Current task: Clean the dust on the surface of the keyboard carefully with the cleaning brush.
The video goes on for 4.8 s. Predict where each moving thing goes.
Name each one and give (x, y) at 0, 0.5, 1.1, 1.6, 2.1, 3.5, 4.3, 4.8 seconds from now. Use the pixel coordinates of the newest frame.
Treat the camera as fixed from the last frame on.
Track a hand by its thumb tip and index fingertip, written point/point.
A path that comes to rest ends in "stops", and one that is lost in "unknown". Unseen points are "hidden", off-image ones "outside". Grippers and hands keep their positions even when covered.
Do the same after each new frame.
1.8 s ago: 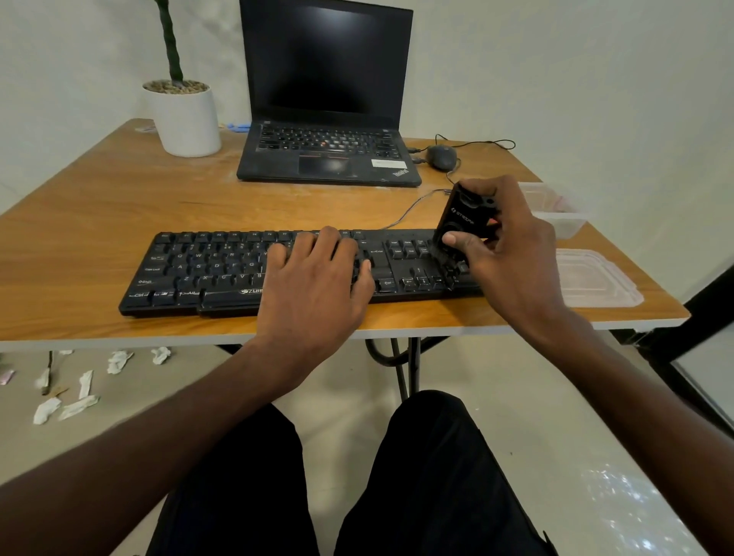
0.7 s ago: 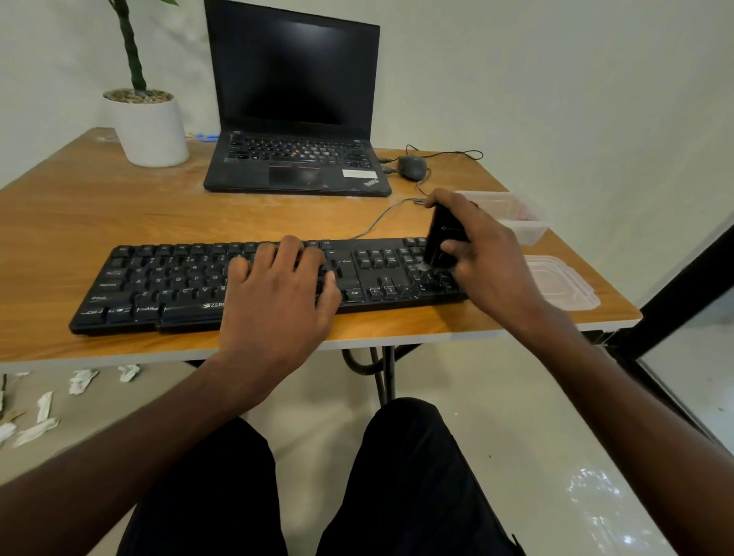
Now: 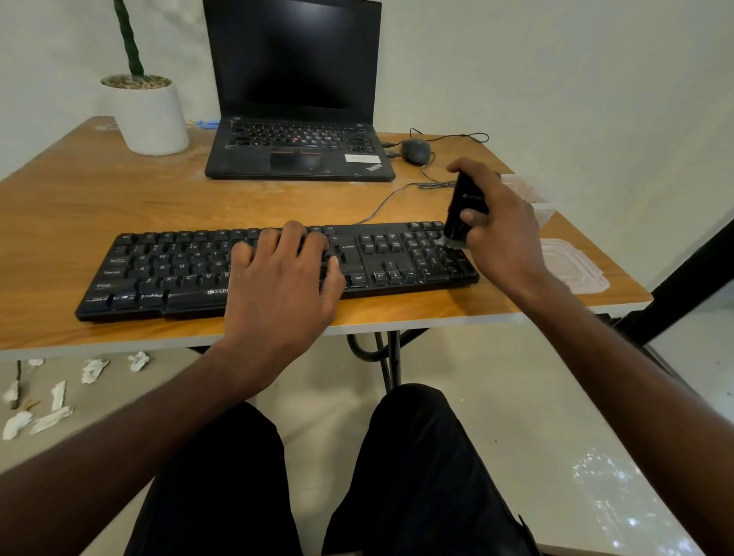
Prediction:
black cleaning brush: (466, 206) (475, 205) (440, 206) (421, 230) (474, 221) (466, 217) (449, 207) (360, 213)
left hand: (327, 261)/(310, 250) (327, 262)/(310, 249) (328, 260)/(309, 250) (328, 262)/(311, 250) (327, 261)/(308, 251) (328, 260)/(309, 251) (329, 259)/(311, 249) (176, 265)/(154, 202)
right hand: (475, 217)/(455, 160) (480, 221)/(462, 168) (446, 223)/(417, 173) (432, 241)/(398, 194) (484, 229)/(454, 188) (475, 233)/(443, 187) (445, 231)/(445, 162) (347, 217)/(357, 147)

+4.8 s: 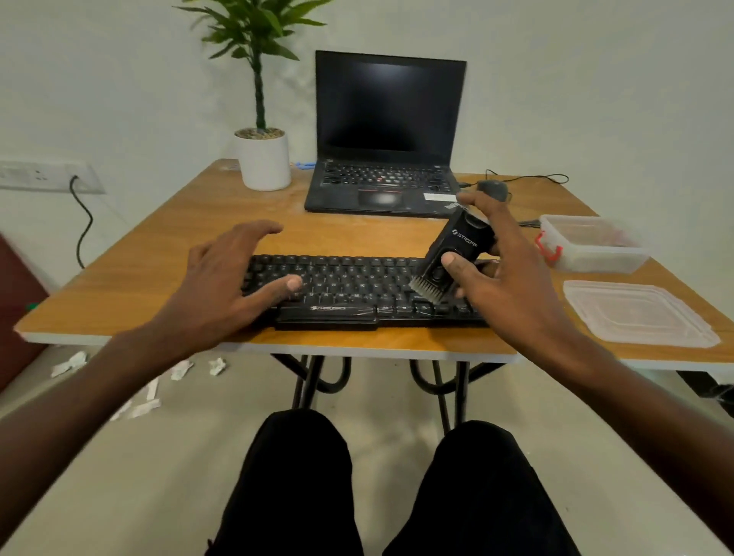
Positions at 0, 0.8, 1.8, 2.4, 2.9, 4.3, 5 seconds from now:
black cleaning brush: (454, 249) (221, 247) (321, 255) (264, 258) (313, 264) (371, 243) (398, 262)
left hand: (295, 283)/(278, 231) (256, 332)/(244, 237) (252, 337)/(248, 246) (259, 334)/(248, 246) (257, 335)/(249, 248) (317, 255)/(311, 255) (302, 274)/(304, 274)
right hand: (442, 252)/(457, 192) (214, 262)/(179, 214) (319, 260)/(278, 221) (260, 262)/(218, 222) (307, 267)/(268, 239) (369, 254)/(346, 208) (409, 274)/(377, 227)

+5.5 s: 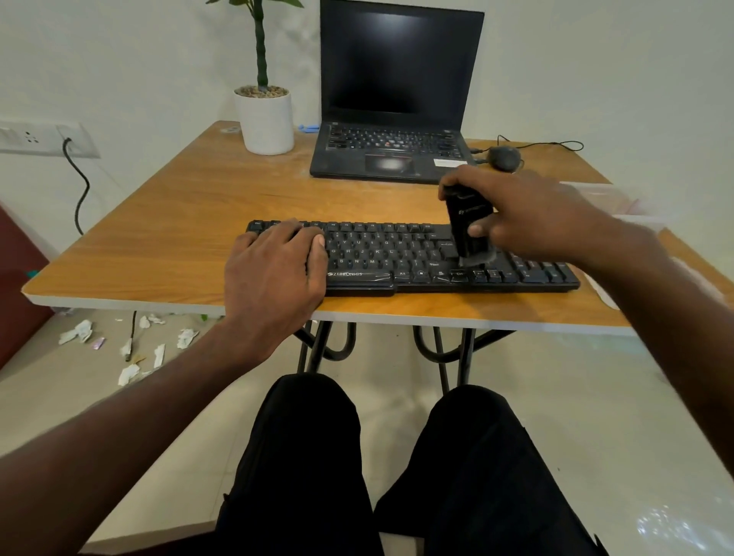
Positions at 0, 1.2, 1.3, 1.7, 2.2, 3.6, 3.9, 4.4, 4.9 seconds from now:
black cleaning brush: (469, 221) (510, 224) (491, 221) (496, 244) (500, 239) (523, 229) (554, 231) (542, 221) (310, 206)
left hand: (313, 239)/(311, 241) (310, 238)/(313, 241) (311, 238)/(313, 240) (310, 238)/(313, 240) (310, 238)/(313, 238) (312, 239)/(314, 240) (315, 235)/(315, 242) (323, 230)/(318, 232) (260, 314)/(260, 210)
right hand: (470, 226)/(442, 183) (517, 228)/(487, 190) (506, 232)/(478, 196) (512, 255)/(491, 204) (489, 249)/(499, 185) (515, 237)/(532, 180) (543, 249)/(535, 195) (533, 231)/(547, 175) (301, 215)/(286, 150)

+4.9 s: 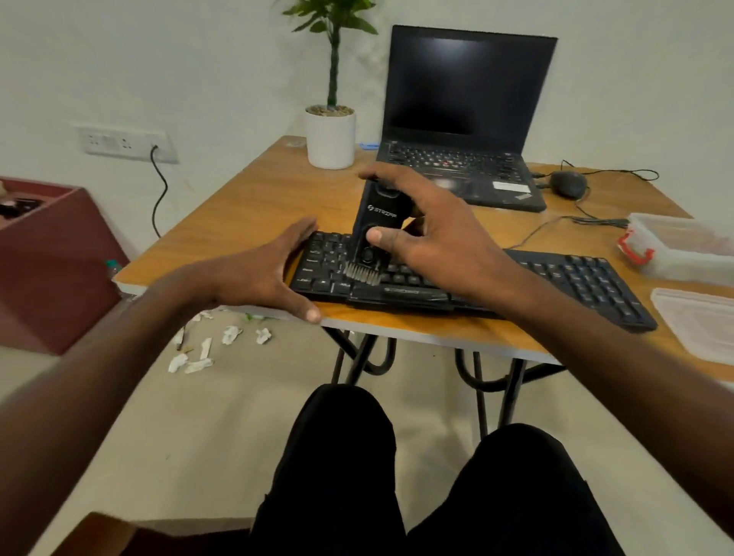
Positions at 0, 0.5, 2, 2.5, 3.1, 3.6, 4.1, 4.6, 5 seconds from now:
black cleaning brush: (378, 224) (316, 230) (294, 227) (362, 247) (360, 251) (381, 244) (422, 262) (450, 257) (450, 272)
left hand: (317, 322)/(324, 223) (315, 315)/(318, 221) (316, 317)/(324, 241) (310, 316)/(313, 222) (313, 317)/(319, 224) (312, 317)/(318, 223) (314, 318)/(322, 225) (394, 249)/(389, 239) (383, 260)/(388, 258)
right hand: (369, 232)/(362, 169) (309, 235)/(273, 179) (284, 247)/(251, 190) (352, 256)/(313, 208) (346, 252)/(307, 209) (380, 259)/(351, 212) (425, 276)/(389, 234) (454, 262)/(425, 210) (458, 276)/(417, 234)

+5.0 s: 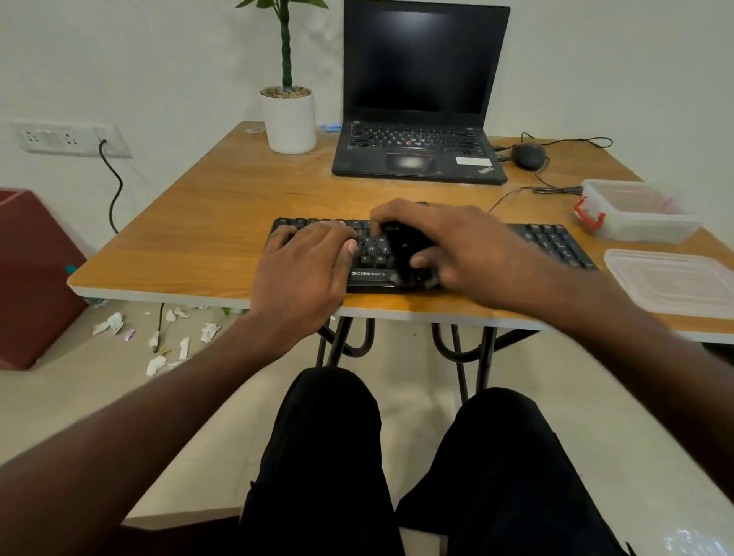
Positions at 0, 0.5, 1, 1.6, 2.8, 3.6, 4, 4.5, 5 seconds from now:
black cleaning brush: (411, 249) (425, 212) (452, 235) (484, 259) (507, 235) (607, 235) (570, 190) (610, 207) (640, 247)
left hand: (346, 242)/(353, 240) (370, 237)/(365, 238) (378, 252)/(377, 238) (377, 253)/(377, 240) (377, 253)/(377, 240) (466, 242)/(460, 234) (495, 266)/(466, 250) (509, 273)/(469, 249) (505, 264)/(475, 246)
right hand: (420, 252)/(375, 213) (421, 224)/(401, 164) (463, 247)/(432, 202) (496, 270)/(473, 230) (515, 241)/(490, 197) (597, 236)/(620, 183) (566, 203)/(573, 153) (616, 215)/(608, 172) (660, 244)/(650, 232)

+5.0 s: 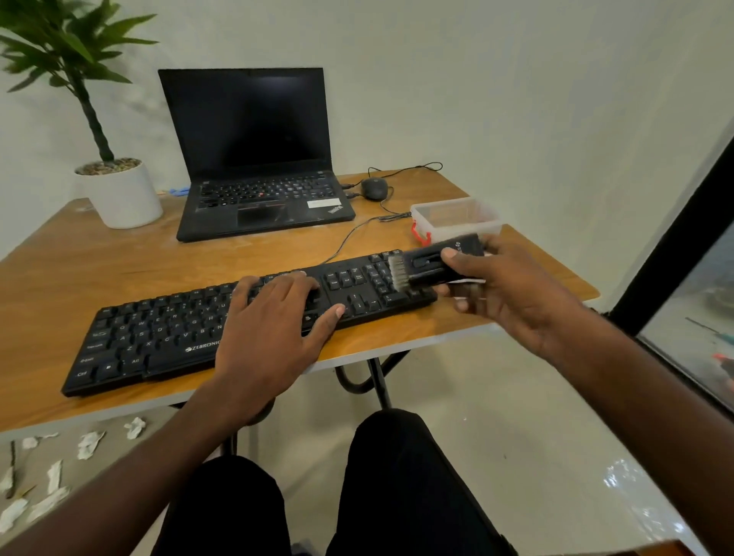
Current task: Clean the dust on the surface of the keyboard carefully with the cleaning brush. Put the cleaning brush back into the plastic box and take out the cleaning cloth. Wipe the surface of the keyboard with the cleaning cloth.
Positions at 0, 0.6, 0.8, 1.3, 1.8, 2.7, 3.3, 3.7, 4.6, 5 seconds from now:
black cleaning brush: (442, 260) (380, 255) (382, 261) (389, 265) (485, 262) (503, 276) (503, 276) (503, 276) (503, 276) hidden
pale yellow cleaning cloth: hidden hidden hidden hidden hidden hidden hidden (440, 223) (252, 242) (198, 266)
left hand: (337, 302)/(316, 288) (367, 285)/(348, 232) (366, 291)/(351, 246) (371, 290)/(355, 251) (476, 279)/(453, 249) (447, 230)/(435, 220) (440, 227)/(437, 221) (447, 230)/(433, 206) (130, 308)/(107, 278) (134, 391)/(107, 288)
right hand: (445, 258)/(443, 247) (358, 254)/(386, 236) (362, 260)/(387, 242) (378, 260)/(388, 240) (507, 258)/(512, 242) (464, 207)/(455, 210) (441, 231)/(450, 225) (444, 229)/(449, 222) (231, 235)/(247, 215) (201, 280)/(192, 254)

